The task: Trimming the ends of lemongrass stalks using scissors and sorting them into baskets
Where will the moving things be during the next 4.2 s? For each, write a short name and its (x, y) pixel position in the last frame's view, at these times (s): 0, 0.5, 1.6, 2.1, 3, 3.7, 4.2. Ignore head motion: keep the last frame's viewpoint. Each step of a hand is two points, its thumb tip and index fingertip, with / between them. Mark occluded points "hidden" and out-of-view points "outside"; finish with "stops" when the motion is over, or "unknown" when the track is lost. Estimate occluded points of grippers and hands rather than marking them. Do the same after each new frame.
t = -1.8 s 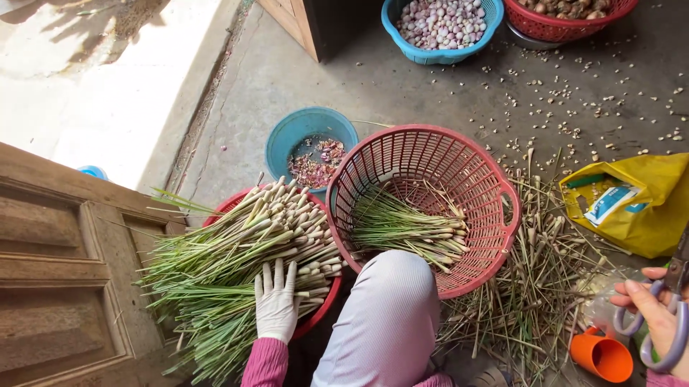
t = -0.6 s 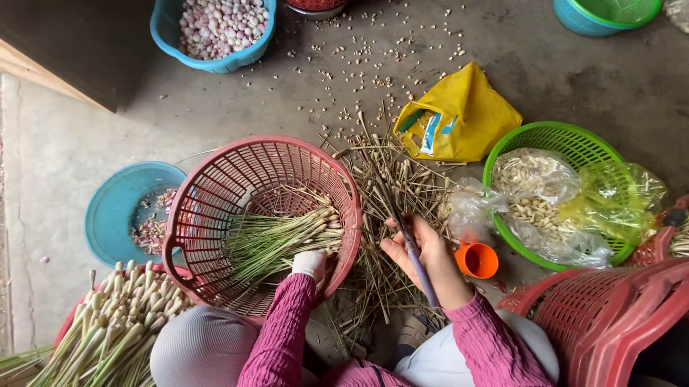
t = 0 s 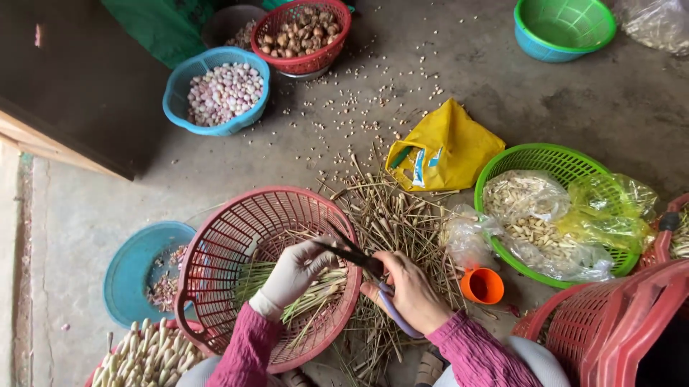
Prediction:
scissors with lavender handles: (376, 273) (381, 277) (376, 268) (375, 274) (390, 243) (389, 255) (391, 253)
handful of lemongrass stalks: (296, 275) (304, 279) (301, 278) (301, 279) (309, 273) (274, 258) (294, 284)
left hand: (333, 256)/(342, 246) (340, 263)/(342, 259) (333, 248)/(334, 244) (343, 269)/(342, 249) (341, 250)/(352, 249) (310, 238)/(312, 233) (330, 276)/(335, 278)
right hand: (364, 287)/(373, 261) (365, 279)/(375, 277) (363, 277)/(367, 259) (360, 280)/(370, 275) (378, 257)/(378, 249) (375, 264)/(377, 255) (380, 259)/(390, 238)

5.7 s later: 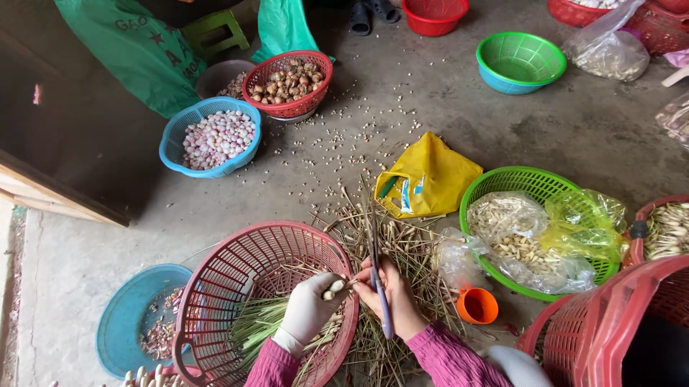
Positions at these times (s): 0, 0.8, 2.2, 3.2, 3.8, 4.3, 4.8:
scissors with lavender handles: (375, 269) (386, 266) (386, 271) (411, 267) (383, 287) (378, 297) (380, 280)
handful of lemongrass stalks: (304, 312) (306, 310) (305, 312) (297, 319) (283, 295) (290, 304) (310, 309)
left hand: (348, 293)/(344, 289) (365, 303)/(348, 282) (350, 294)/(357, 286) (355, 295)/(343, 294) (328, 281)/(338, 258) (335, 292)/(337, 267) (363, 305)/(371, 272)
right hand: (355, 286)/(361, 271) (372, 286)/(372, 270) (373, 292)/(370, 274) (395, 271)/(401, 250) (369, 296)/(372, 278) (360, 304)/(370, 298) (362, 293)/(366, 280)

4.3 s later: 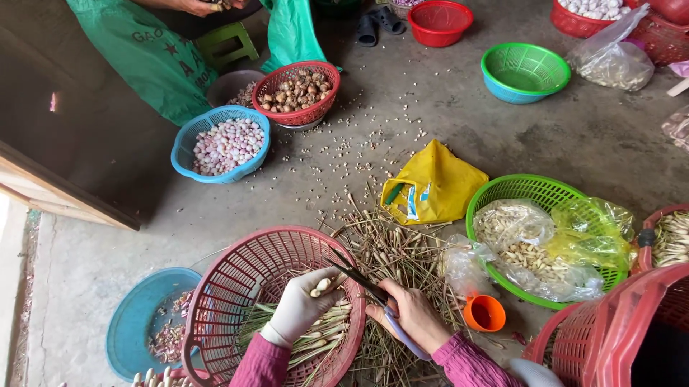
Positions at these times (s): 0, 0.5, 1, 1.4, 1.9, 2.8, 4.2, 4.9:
scissors with lavender handles: (384, 300) (386, 284) (395, 277) (387, 287) (382, 287) (371, 281) (417, 270) (410, 264)
handful of lemongrass stalks: (298, 306) (318, 311) (269, 321) (292, 311) (300, 286) (332, 304) outside outside
left hand: (343, 294)/(345, 270) (370, 307)/(378, 276) (322, 302)/(316, 304) (325, 287)/(327, 276) (334, 266)/(334, 257) (355, 274)/(357, 279) outside/(172, 361) outside
right hand: (367, 307)/(377, 301) (369, 297)/(372, 283) (387, 292)/(393, 272) (374, 300)/(385, 278) (368, 296)/(381, 277) (354, 298)/(361, 283) (400, 282)/(407, 277) (395, 277)/(403, 270)

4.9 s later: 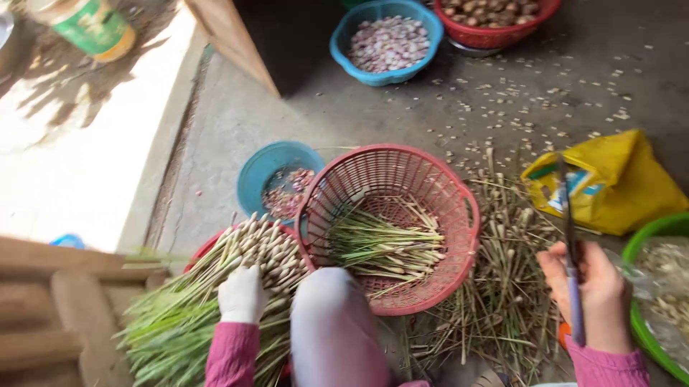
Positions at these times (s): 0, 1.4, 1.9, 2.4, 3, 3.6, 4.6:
scissors with lavender handles: (571, 253) (513, 268) (498, 274) (523, 258) (499, 269) (503, 273) (493, 285)
handful of lemongrass stalks: hidden (421, 240) (424, 254) (445, 269) (422, 242) (423, 235) (427, 238)
left hand: (265, 285)/(258, 272) (461, 234)/(469, 228) (462, 255)/(470, 248) (478, 270)/(489, 265) (455, 235)/(455, 235) (458, 223)/(468, 210) (463, 218)/(465, 223)
right hand: (542, 256)/(555, 255) (496, 276)/(505, 254) (477, 274)/(491, 266) (490, 256)/(504, 249) (482, 273)/(483, 259) (482, 271)/(495, 283) (468, 276)/(484, 287)

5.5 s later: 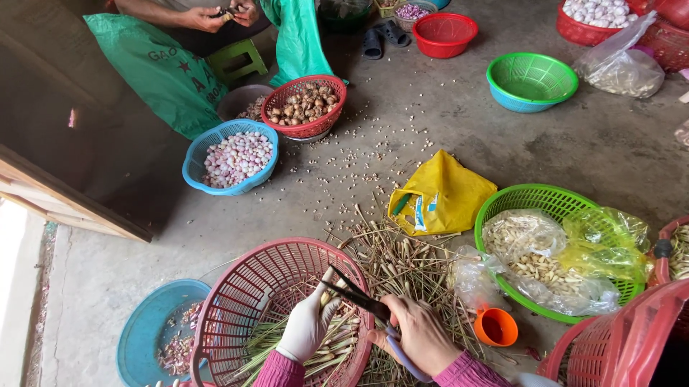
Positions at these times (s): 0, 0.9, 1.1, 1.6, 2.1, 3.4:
scissors with lavender handles: (383, 315) (382, 313) (388, 307) (397, 298) (371, 321) (392, 298)
handful of lemongrass stalks: (313, 316) (320, 325) (321, 323) (323, 322) (319, 323) (296, 317)
left hand: (340, 300)/(331, 267) (352, 310)/(351, 310) (352, 310)/(356, 298) (351, 310)/(355, 288) (339, 302)/(349, 290) (327, 291)/(319, 292)
right hand: (366, 335)/(380, 306) (372, 323)/(386, 311) (374, 316)/(387, 310) (379, 311)/(389, 296) (363, 341)/(372, 309) (377, 310)/(396, 296)

